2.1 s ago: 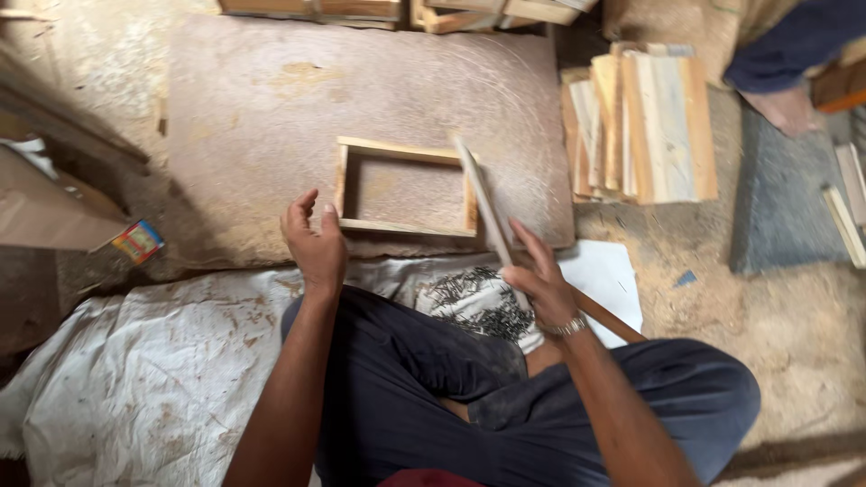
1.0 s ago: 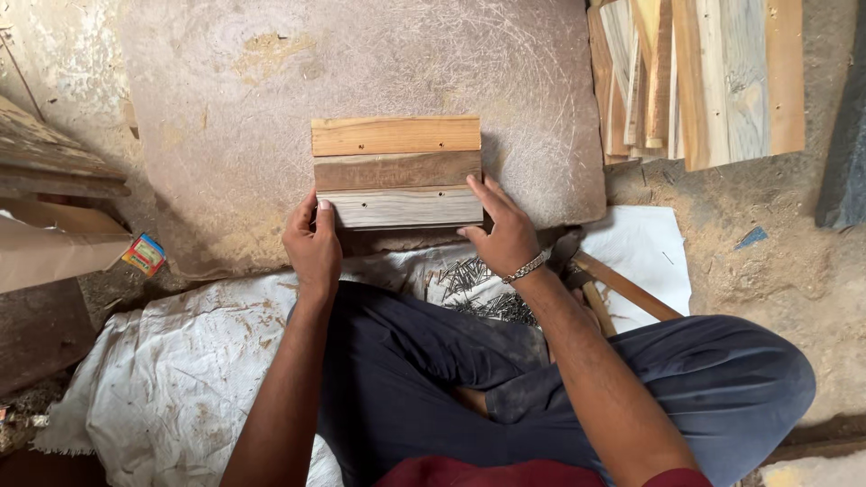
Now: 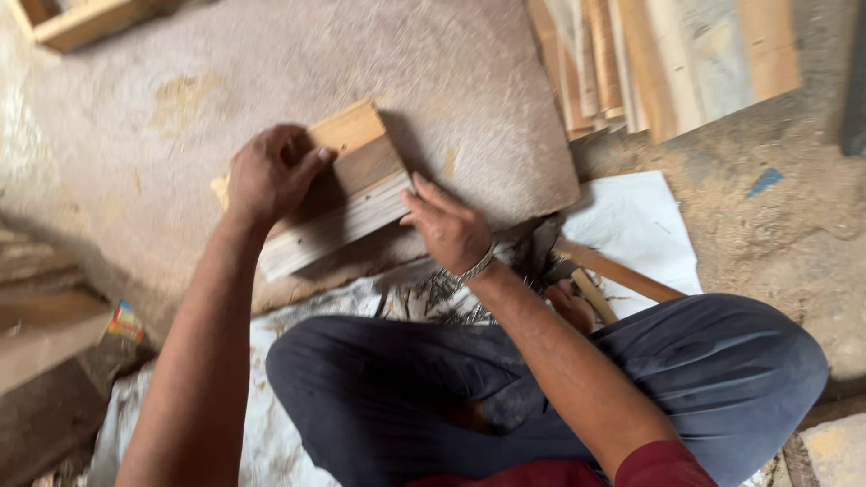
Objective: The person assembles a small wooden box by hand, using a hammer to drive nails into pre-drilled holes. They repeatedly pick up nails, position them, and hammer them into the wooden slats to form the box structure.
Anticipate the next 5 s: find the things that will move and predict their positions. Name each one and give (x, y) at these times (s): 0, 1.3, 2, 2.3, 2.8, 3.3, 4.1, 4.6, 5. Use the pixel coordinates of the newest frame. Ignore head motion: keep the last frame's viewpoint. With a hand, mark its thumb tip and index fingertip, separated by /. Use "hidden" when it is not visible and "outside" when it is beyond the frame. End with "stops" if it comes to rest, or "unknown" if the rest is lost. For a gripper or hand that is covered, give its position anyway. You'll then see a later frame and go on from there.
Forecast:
three-slat wooden panel: (319, 189) (316, 184) (325, 177) (340, 168) (346, 154) (345, 156) (335, 177) (318, 185) (326, 178)
left hand: (336, 153)/(308, 135) (327, 150)/(299, 140) (328, 128)/(269, 89) (409, 230)/(397, 218) (506, 294)/(509, 285) (513, 278)/(510, 268) (341, 128)/(332, 113) (323, 139)/(319, 134) (340, 132)/(343, 134)
right hand: (413, 211)/(406, 190) (402, 214)/(402, 200) (385, 195)/(360, 129) (392, 183)/(379, 134) (403, 177)/(378, 109) (401, 181)/(378, 115) (398, 187)/(347, 106) (389, 185)/(404, 160) (392, 190)/(403, 173)

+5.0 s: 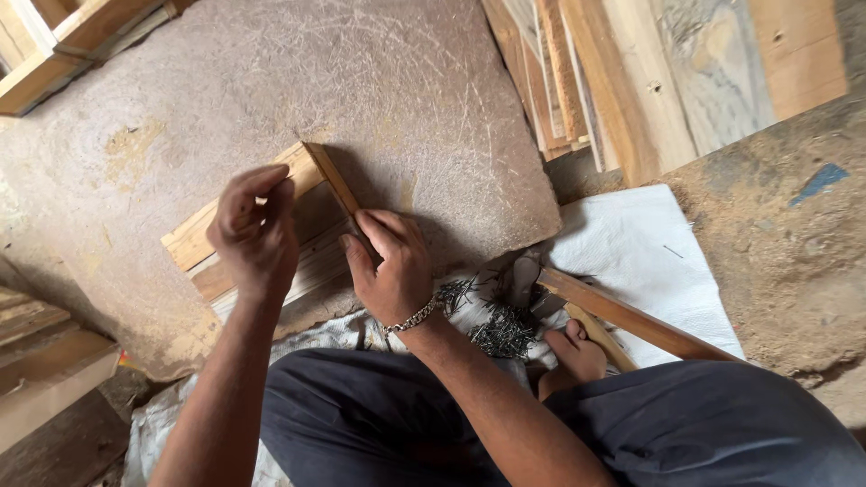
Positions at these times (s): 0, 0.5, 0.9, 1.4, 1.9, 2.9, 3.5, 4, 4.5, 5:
ball-peen hammer with long wooden handle: (616, 311) (616, 311) (617, 320) (492, 303) (403, 246) (401, 247) (396, 259) (398, 271) (407, 269) (363, 242)
left hand: (283, 176)/(285, 179) (302, 172)/(300, 169) (311, 157)/(306, 155) (306, 160)/(303, 157) (298, 174)/(294, 172) (300, 174)/(296, 169) (298, 174)/(296, 173) (300, 175)/(296, 168) (311, 170)/(310, 162) (333, 163)/(299, 135)
right hand: (347, 236)/(361, 212) (361, 230)/(375, 201) (570, 315)/(565, 270) (491, 316)/(502, 261) (393, 247)/(418, 193) (391, 251)/(410, 204) (381, 266)/(406, 216) (382, 268)/(391, 239) (417, 307)/(417, 274) (410, 298)/(410, 239)

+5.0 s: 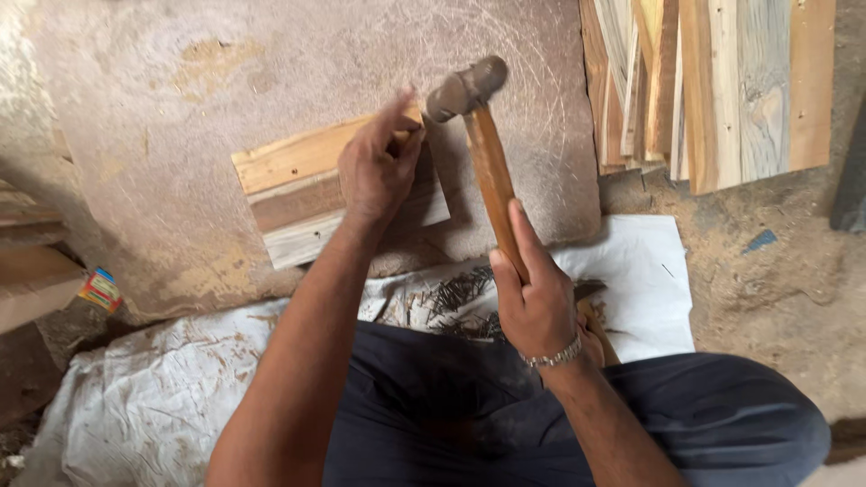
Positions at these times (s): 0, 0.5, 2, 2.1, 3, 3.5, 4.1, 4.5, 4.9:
three-slat wooden panel: (341, 187) (341, 187) (351, 180) (349, 179) (341, 181) (322, 186) (315, 187) (336, 183) (368, 166)
ball-peen hammer with long wooden handle: (498, 189) (483, 190) (615, 154) (497, 171) (524, 198) stops
left hand: (423, 134)/(410, 99) (422, 136)/(391, 74) (405, 123)/(398, 95) (407, 123)/(396, 96) (398, 124)/(365, 91) (211, 165)/(194, 163) (211, 183)/(215, 179) (239, 169)/(230, 145) (268, 148)/(267, 129)
right hand: (496, 255)/(519, 202) (489, 251)/(498, 198) (555, 250)/(584, 203) (517, 242)/(531, 196) (511, 247)/(537, 204) (420, 229)/(436, 203) (420, 230)/(424, 208) (423, 226)/(439, 201) (446, 208)/(475, 171)

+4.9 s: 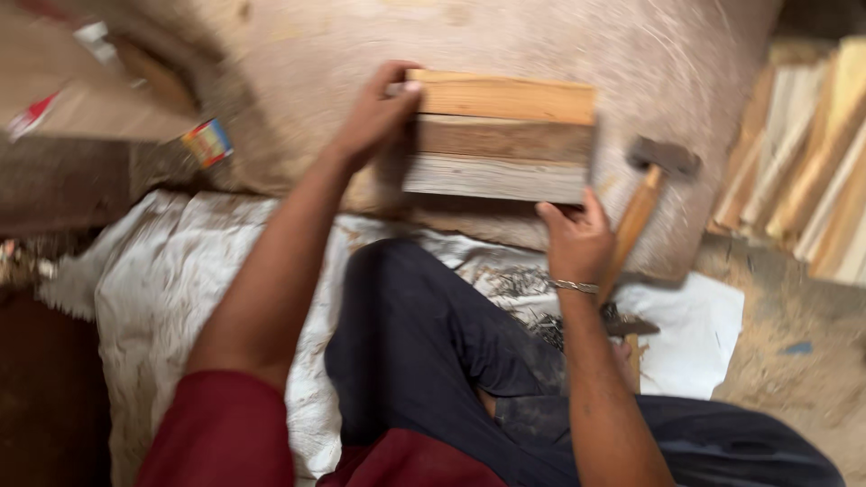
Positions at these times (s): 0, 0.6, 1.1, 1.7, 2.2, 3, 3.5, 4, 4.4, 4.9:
three-slat wooden panel: (501, 138) (522, 128) (506, 133) (486, 132) (478, 129) (476, 131) (482, 134) (488, 138) stops
left hand: (422, 82)/(425, 65) (447, 71)/(452, 51) (426, 78)/(426, 53) (542, 274)/(568, 263) (481, 210)/(526, 88) (473, 213)/(522, 92) (486, 208)/(543, 97) (497, 209)/(558, 104) (503, 208)/(563, 102) (503, 302)/(509, 291)
right hand: (543, 207)/(581, 185) (573, 196)/(597, 175) (558, 205)/(594, 177) (588, 296)/(610, 279) (552, 275)/(573, 253) (550, 279)/(558, 259) (561, 255)/(571, 237) (547, 203)/(561, 187) (547, 203)/(562, 189) (540, 200)/(552, 189)

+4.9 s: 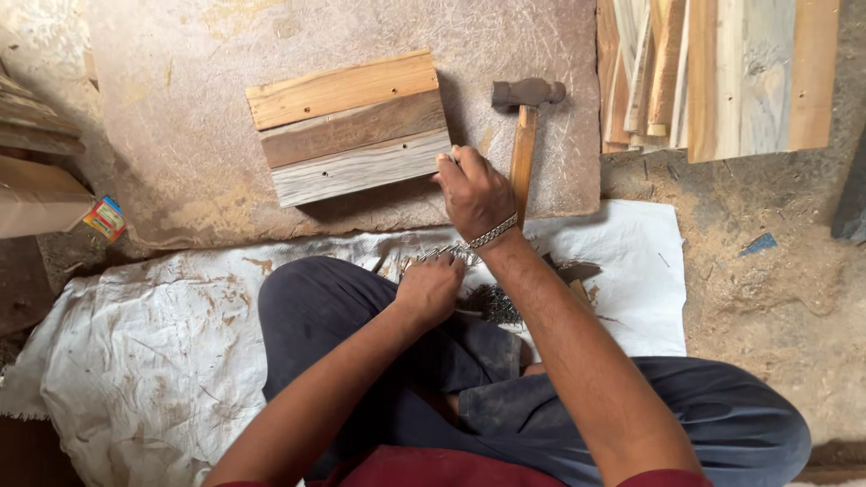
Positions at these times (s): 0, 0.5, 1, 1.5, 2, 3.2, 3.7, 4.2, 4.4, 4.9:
ball-peen hammer with long wooden handle: (521, 169) (521, 169) (521, 169) (521, 169) (521, 169) (520, 182) (513, 209) (506, 207) (509, 201) (509, 212)
small dark nail: hidden hidden hidden (401, 233) (419, 136) hidden (451, 140) stops
left hand: (450, 284)/(454, 272) (442, 284)/(439, 270) (429, 282)/(422, 273) (391, 239)/(394, 221) (408, 142)/(414, 137) (441, 144)/(448, 136) (448, 151)/(427, 75) (452, 150)/(424, 67) (450, 150)/(423, 67) (435, 142)/(413, 64)
right hand: (435, 172)/(441, 157) (432, 171)/(436, 155) (417, 179)/(440, 147) (405, 170)/(427, 150) (405, 180)/(429, 155) (515, 209)/(498, 215) (504, 260)/(536, 206) (501, 265)/(524, 216) stops

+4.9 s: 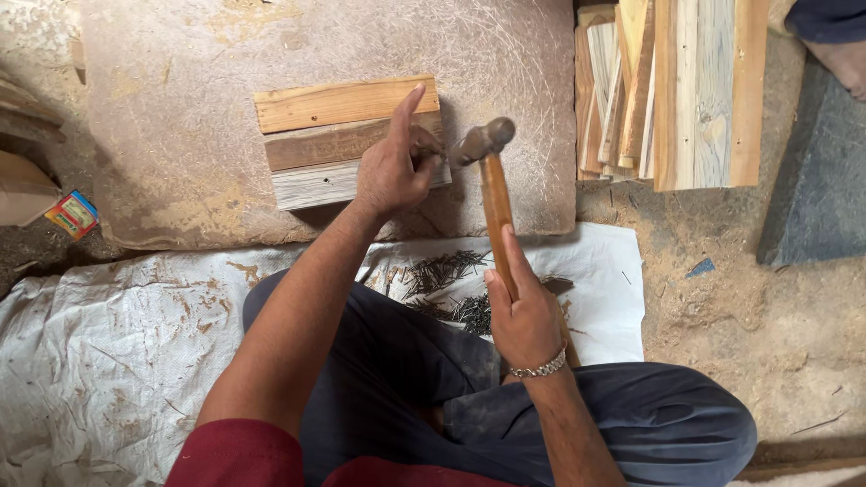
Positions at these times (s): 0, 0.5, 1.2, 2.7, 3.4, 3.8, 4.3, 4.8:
three-slat wooden panel: (353, 142) (356, 140) (362, 136) (371, 136) (365, 142) (362, 140) (345, 138) (322, 157)
ball-peen hammer with long wooden handle: (501, 226) (619, 154) (670, 301) (510, 244) stops
left hand: (428, 159)/(416, 86) (415, 148)/(411, 100) (423, 141)/(416, 107) (288, 96)/(293, 92) (264, 86)/(232, 68) (295, 105)/(260, 79) (300, 199)/(274, 214) (290, 198)/(298, 207)
right hand: (489, 276)/(509, 228) (578, 244)/(610, 193) (723, 306)/outside (437, 189)/(444, 157) (456, 229)/(475, 186) (437, 307)/(446, 278) (366, 198)/(391, 156) (393, 244)/(414, 217)

